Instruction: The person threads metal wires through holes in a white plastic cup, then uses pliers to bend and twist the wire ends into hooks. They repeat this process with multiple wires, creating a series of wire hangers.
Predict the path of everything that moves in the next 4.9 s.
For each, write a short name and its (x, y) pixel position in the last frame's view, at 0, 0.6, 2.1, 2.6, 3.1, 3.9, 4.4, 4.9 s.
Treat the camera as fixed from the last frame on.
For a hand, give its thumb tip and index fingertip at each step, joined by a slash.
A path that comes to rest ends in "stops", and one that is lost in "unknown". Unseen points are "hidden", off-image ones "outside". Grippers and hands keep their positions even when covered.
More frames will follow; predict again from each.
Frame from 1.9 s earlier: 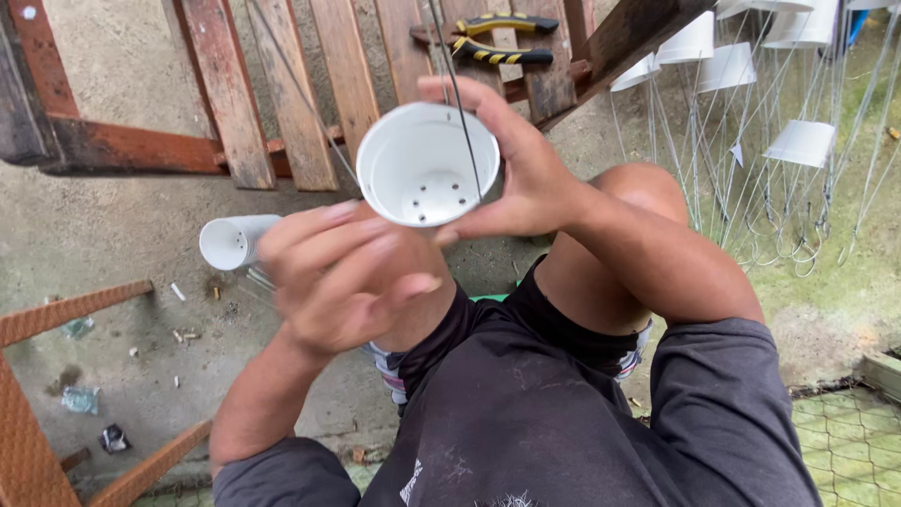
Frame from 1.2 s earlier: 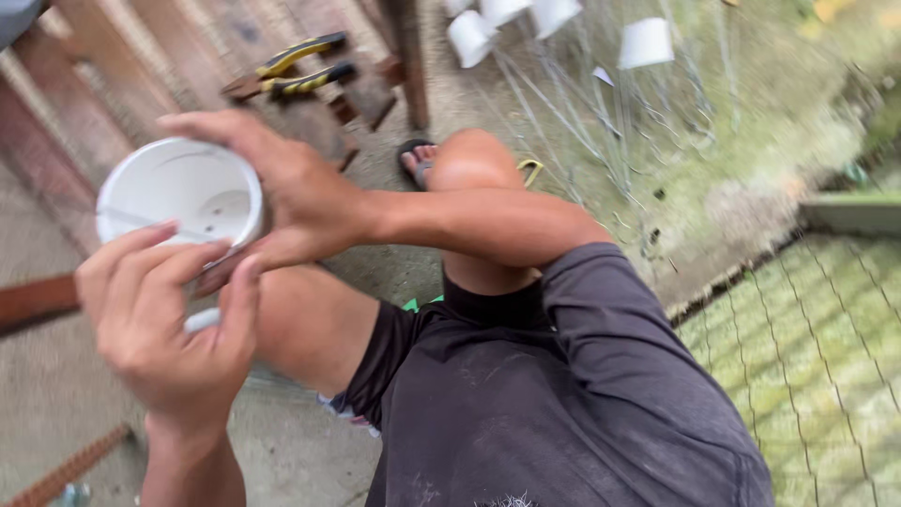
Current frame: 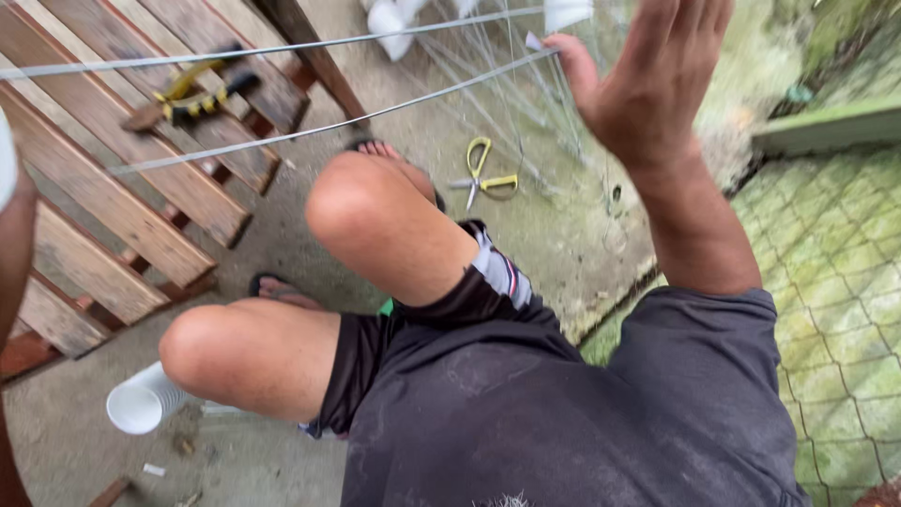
three-strand wire hanger with hook: hidden hidden hidden hidden hidden (256, 392) (289, 395) (271, 440)
right hand: (576, 65)/outside (568, 136)/(577, 135) (572, 110)/(583, 115) (572, 142)/(604, 114) (441, 66)/(442, 59) (146, 344)/(123, 346) (170, 373)/(153, 371) (195, 340)/(182, 334)

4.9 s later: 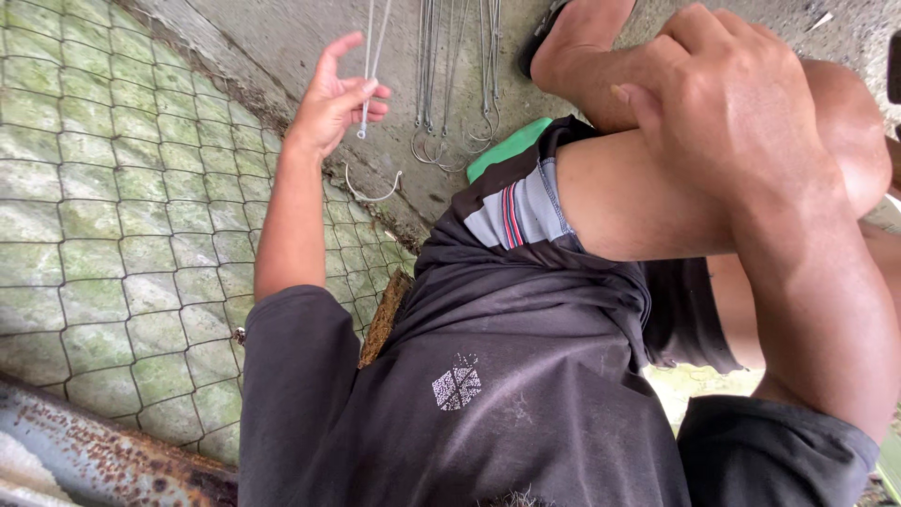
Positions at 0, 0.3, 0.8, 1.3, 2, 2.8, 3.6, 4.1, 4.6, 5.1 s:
three-strand wire hanger with hook: (373, 56) (286, 7) (538, 99) outside (810, 387) outside outside outside outside outside
left hand: (375, 73)/(369, 44) (283, 28)/outside unknown
right hand: (638, 94)/(661, 80) (637, 93)/(662, 80) (745, 107)/(764, 90) outside outside outside outside outside outside outside

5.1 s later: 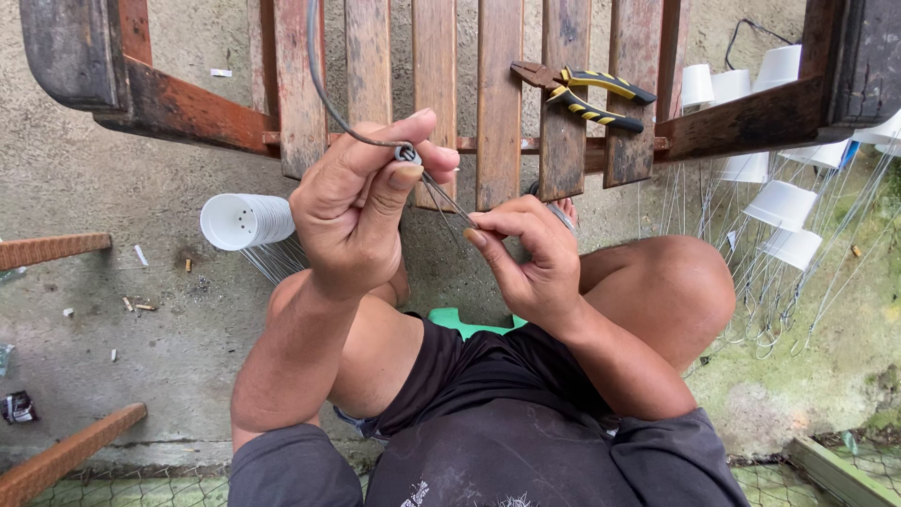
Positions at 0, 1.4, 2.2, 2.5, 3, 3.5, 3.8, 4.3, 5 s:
three-strand wire hanger with hook: (439, 200) hidden (478, 186) (471, 203) (443, 308) (456, 307) (444, 295) (448, 280) (433, 297)
right hand: (471, 234)/(479, 218) (456, 299)/(451, 271) (474, 269)/(483, 245) (467, 273)/(479, 249) (523, 320)/(531, 302) (473, 309)/(484, 308) (459, 302)/(469, 302) (463, 293)/(474, 292) (426, 308)/(449, 305)

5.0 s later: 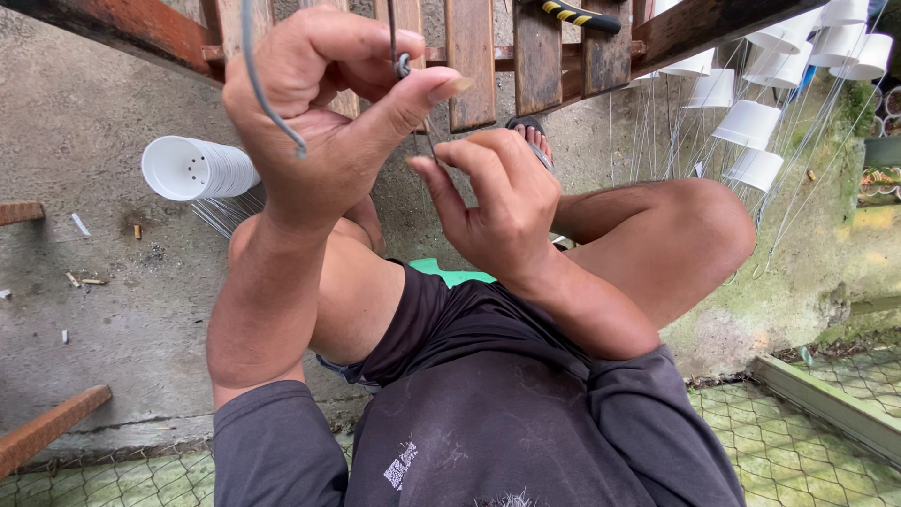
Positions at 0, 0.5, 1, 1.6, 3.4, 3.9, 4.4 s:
three-strand wire hanger with hook: (427, 134) (405, 114) (408, 108) (407, 100) (434, 109) (434, 115) (454, 110)
left hand: (442, 78)/(395, 47) (392, 40)/(390, 15) (380, 19)/(388, 7) (345, 4)/outside unknown
right hand: (416, 164)/(443, 149) (414, 152)/(431, 145) (424, 158)/(440, 152) (475, 124)/(464, 95) (478, 235)/(468, 226) (498, 266)/(485, 265) (492, 262)/(478, 257)

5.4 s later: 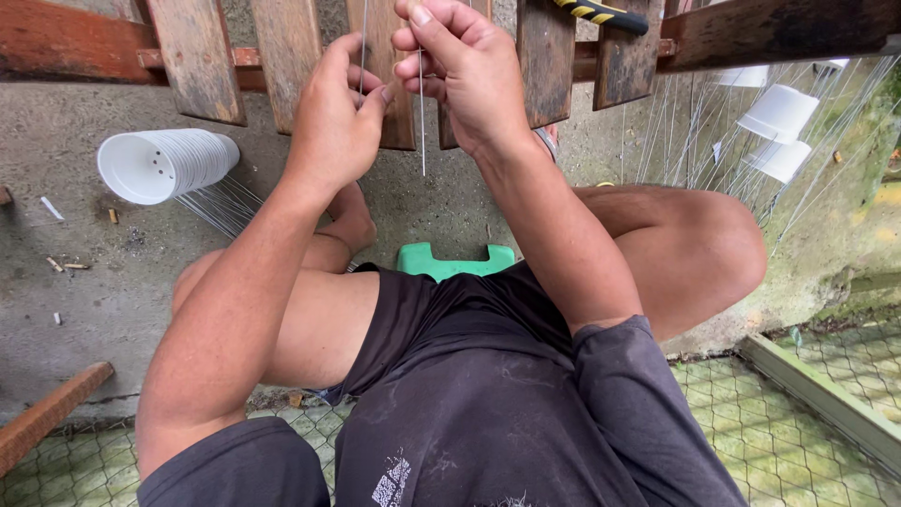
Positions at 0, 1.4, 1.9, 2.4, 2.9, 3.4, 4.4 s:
three-strand wire hanger with hook: (420, 49) (457, 150) (560, 385) (508, 376) (511, 376) (506, 321) (453, 195)
left hand: (383, 93)/(358, 36) (432, 86)/(478, 45) (546, 331)/(563, 323) (529, 344)/(537, 332) (528, 344)/(533, 343) (525, 312)/(533, 310) (438, 204)/(481, 139)
right hand: (424, 13)/(408, 12) (470, 256)/(467, 241) outside/(610, 458) (548, 499)/(589, 441) (553, 466)/(599, 450) (568, 385)/(555, 361) (472, 251)/(466, 235)

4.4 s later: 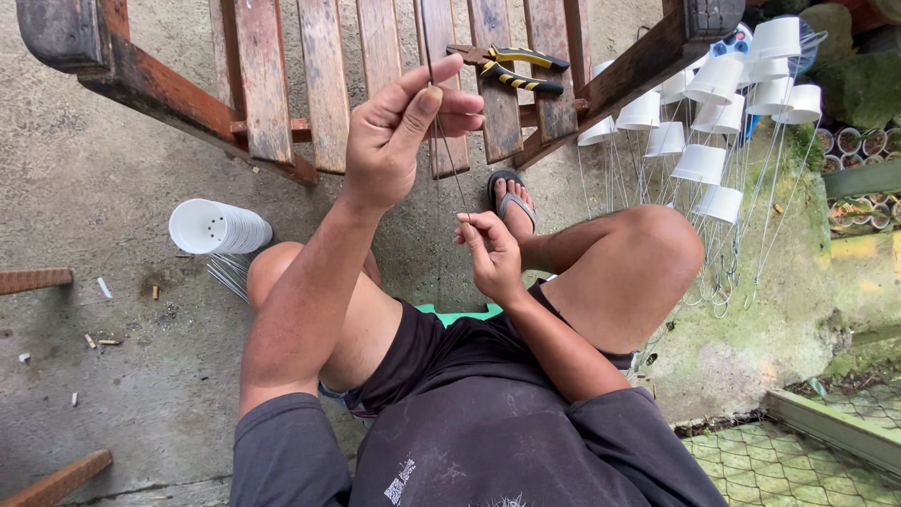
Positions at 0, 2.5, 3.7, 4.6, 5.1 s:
three-strand wire hanger with hook: (442, 148) (416, 99) (421, 130) (435, 143) (436, 147)
pliers with yellow and black handles: (504, 66) (523, 49) (605, 86) (518, 228) (516, 233)
left hand: (427, 98)/(451, 63) (397, 127)/(387, 99) (416, 148)/(405, 131) (436, 166)/(445, 177) (437, 168)/(444, 177)
right hand: (464, 225)/(458, 212) (458, 49)/(462, 27) (603, 80)/(587, 91) (521, 219)/(502, 208) (537, 207)/(500, 200)

